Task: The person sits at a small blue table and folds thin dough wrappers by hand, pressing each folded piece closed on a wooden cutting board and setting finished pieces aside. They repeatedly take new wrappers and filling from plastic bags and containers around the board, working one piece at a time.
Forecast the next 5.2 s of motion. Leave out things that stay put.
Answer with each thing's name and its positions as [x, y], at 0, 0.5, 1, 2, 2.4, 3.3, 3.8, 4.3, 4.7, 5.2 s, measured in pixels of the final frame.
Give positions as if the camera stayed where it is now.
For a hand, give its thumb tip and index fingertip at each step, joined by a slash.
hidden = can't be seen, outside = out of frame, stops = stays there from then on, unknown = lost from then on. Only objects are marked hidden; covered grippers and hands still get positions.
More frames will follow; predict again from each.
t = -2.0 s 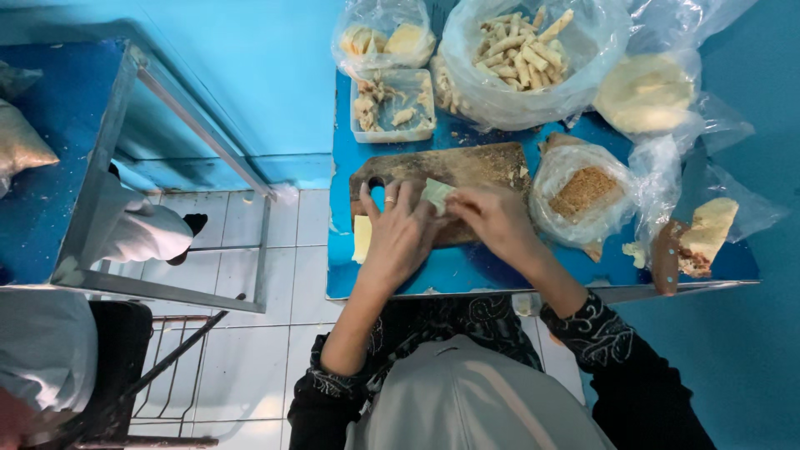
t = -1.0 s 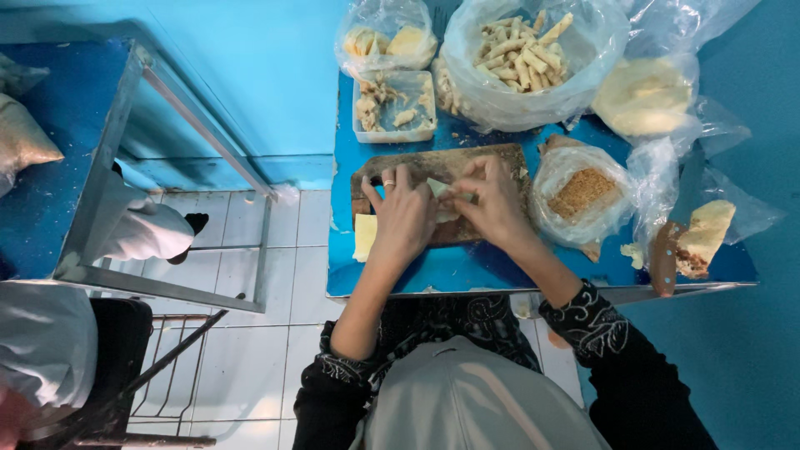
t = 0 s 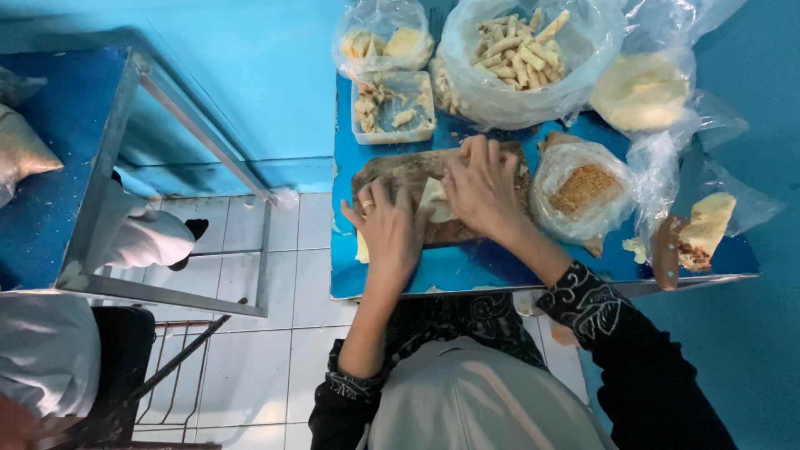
thin dough wrapper: [435, 190] [428, 181] [455, 193] hidden hidden hidden hidden hidden hidden hidden
thin dough wrapper: [436, 210] [436, 210] [436, 210] [436, 210] [436, 210] [436, 210] [437, 200] [432, 199] [430, 193] [431, 190]
left hand: [425, 213]/[408, 198] [422, 211]/[405, 199] [434, 205]/[427, 194] [416, 205]/[407, 199] [410, 210]/[401, 199] [417, 208]/[409, 198] [427, 205]/[427, 184] [421, 221]/[422, 219] [418, 200]/[412, 198] [416, 203]/[416, 199]
right hand: [447, 180]/[456, 170] [435, 195]/[436, 173] [465, 201]/[465, 169] [550, 189]/[546, 179] [540, 213]/[541, 202] [449, 196]/[459, 180] [451, 197]/[453, 186] [445, 213]/[443, 203] [437, 200]/[446, 190] [446, 205]/[444, 192]

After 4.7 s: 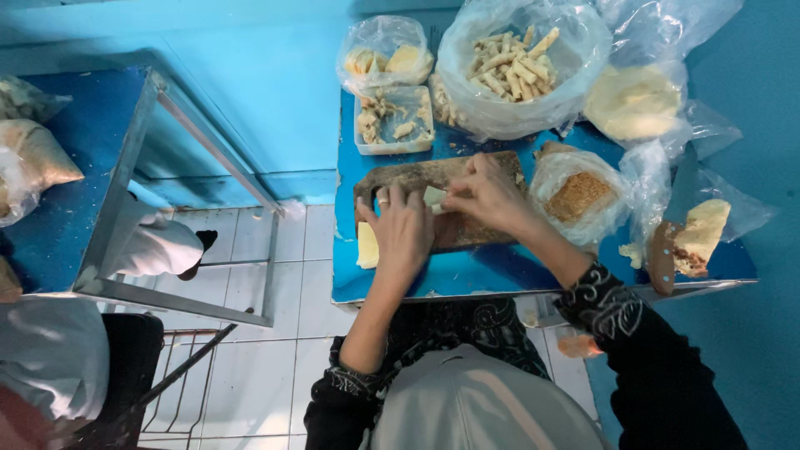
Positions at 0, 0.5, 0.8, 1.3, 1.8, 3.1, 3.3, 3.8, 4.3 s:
thin dough wrapper: [436, 200] [437, 197] [434, 193] [438, 192] [429, 187] [445, 206] [447, 218] [477, 237] [485, 262]
left hand: [424, 208]/[417, 206] [422, 211]/[422, 207] [425, 199]/[421, 188] [420, 204]/[421, 199] [399, 172]/[391, 160] [411, 232]/[403, 215] [446, 238]/[443, 220] [465, 246]/[466, 244] [469, 266]/[469, 263]
right hand: [444, 208]/[453, 197] [453, 212]/[451, 199] [440, 201]/[445, 185] [448, 196]/[450, 188] [429, 172]/[446, 154] [454, 219]/[448, 202] [452, 235]/[448, 216] [470, 261]/[484, 215] [497, 253]/[487, 224]

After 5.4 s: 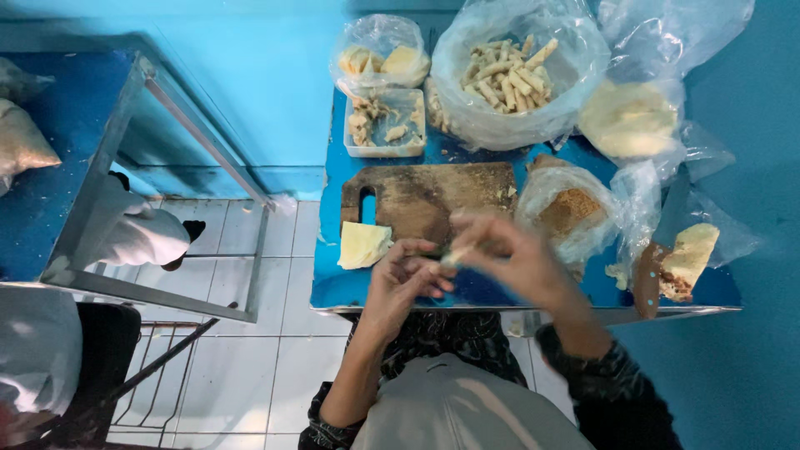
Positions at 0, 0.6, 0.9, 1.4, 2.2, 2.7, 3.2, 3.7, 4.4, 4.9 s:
stack of yellow dough wrappers: [362, 245] [353, 246] [364, 233] [377, 227] [372, 244] [372, 259] [353, 261] stops
thin bunch of dough wrappers: hidden hidden hidden [415, 228] [526, 235] [479, 219] [469, 231] [466, 225] [412, 250] [369, 263]
curled dough wrapper pieces: hidden hidden hidden hidden hidden hidden [332, 269] [315, 260] stops
left hand: [435, 266]/[431, 246] [340, 250]/[333, 241] [334, 250]/[323, 234] [368, 232]/[362, 199] [361, 243]/[359, 223] [358, 263]/[368, 240] [326, 275]/[328, 269] [333, 266]/[311, 248] [416, 265]/[419, 260] [346, 267]/[343, 265]
right hand: [465, 256]/[465, 229] [379, 251]/[356, 228] [372, 226]/[362, 205] [424, 223]/[416, 184] [531, 244]/[548, 223] [490, 223]/[505, 196] [484, 233]/[493, 205] [471, 233]/[489, 206] [436, 262]/[439, 243] [488, 209]/[497, 193]

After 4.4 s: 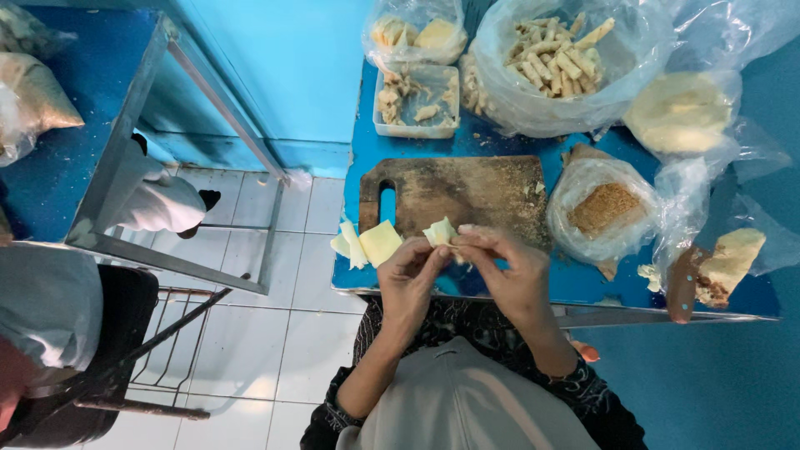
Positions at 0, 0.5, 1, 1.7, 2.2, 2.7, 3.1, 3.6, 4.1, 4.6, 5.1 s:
thin bunch of dough wrappers: [441, 235] [396, 245] [398, 242] [426, 241] [400, 249] [427, 246] [452, 256] [451, 255] [456, 262] [381, 253] [394, 252]
thin dough wrapper: hidden [506, 201] [448, 210] [451, 203] stops
thin dough wrapper: hidden hidden hidden [454, 244] [448, 215] [452, 221] [452, 221] [452, 221] [452, 221] [452, 221] hidden
thin dough wrapper: hidden hidden hidden hidden hidden hidden hidden hidden hidden [504, 223] [454, 223]
left hand: [444, 250]/[447, 245] [372, 247]/[370, 245] [385, 253]/[378, 250] [435, 254]/[431, 246] [382, 250]/[382, 253] [403, 253]/[425, 251] [436, 258]/[447, 262] [446, 260]/[442, 261] [444, 263]/[443, 258] [361, 259]/[366, 253] [379, 256]/[381, 252]
right hand: [465, 249]/[470, 230] [525, 198]/[534, 181] [468, 225]/[467, 195] [472, 244]/[465, 238] [457, 236]/[457, 228] [461, 239]/[464, 218] [470, 249]/[461, 244] [466, 262]/[459, 254] [475, 259]/[468, 253] [536, 221]/[520, 212] [455, 253]/[452, 238]

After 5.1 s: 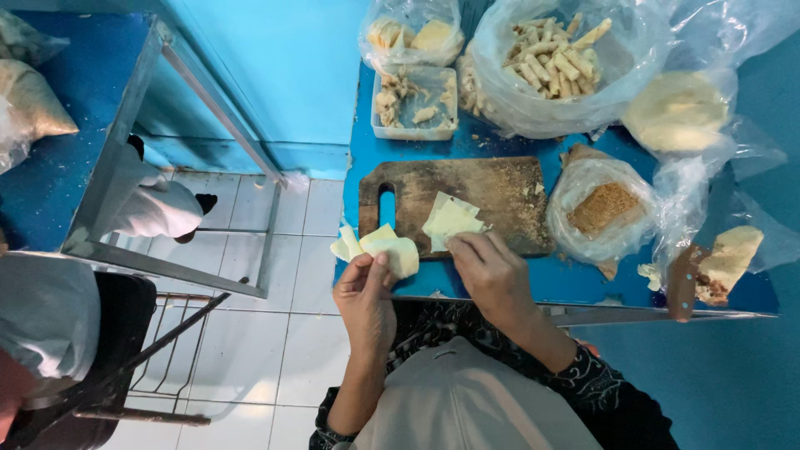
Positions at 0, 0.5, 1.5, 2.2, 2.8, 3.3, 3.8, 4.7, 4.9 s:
thin bunch of dough wrappers: [394, 255] [400, 258] [398, 259] [420, 254] [449, 266] [460, 256] [464, 268] [467, 255] [468, 260]
left hand: [379, 258]/[381, 255] [384, 258]/[386, 256] [380, 258]/[384, 257] [405, 255]/[410, 262] [440, 263]/[424, 255] [446, 254]/[430, 234] [452, 269]/[439, 240] [459, 273]/[462, 261] [458, 278]/[459, 267]
right hand: [455, 255]/[451, 240] [491, 206]/[490, 197] [443, 245]/[453, 241] [457, 239]/[462, 223] [468, 268]/[462, 256] [479, 254]/[476, 240] [480, 286]/[488, 264] [476, 278]/[479, 258] [477, 277]/[480, 262]

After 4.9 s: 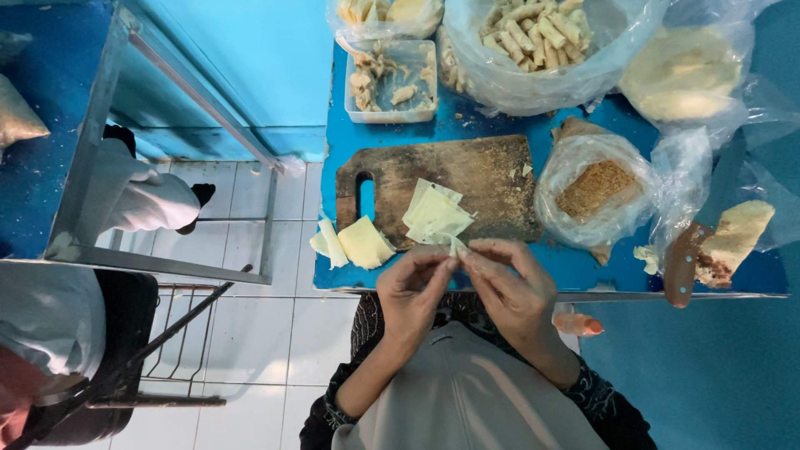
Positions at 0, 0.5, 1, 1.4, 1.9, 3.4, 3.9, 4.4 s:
thin bunch of dough wrappers: [456, 247] [460, 258] [455, 257] [466, 244] [469, 237] [452, 246] [459, 248] [451, 252]
left hand: [448, 265]/[448, 254] [445, 261]/[448, 253] [446, 261]/[440, 246] [462, 278]/[449, 235] [462, 281]/[415, 217] [450, 268]/[426, 230] [461, 272]/[432, 226] [460, 269]/[425, 225]
right hand: [466, 265]/[467, 250] [475, 269]/[482, 252] [472, 279]/[480, 258] [483, 262]/[488, 247] [484, 254]/[488, 228] [468, 265]/[480, 235] [474, 272]/[488, 246] [481, 276]/[492, 250]

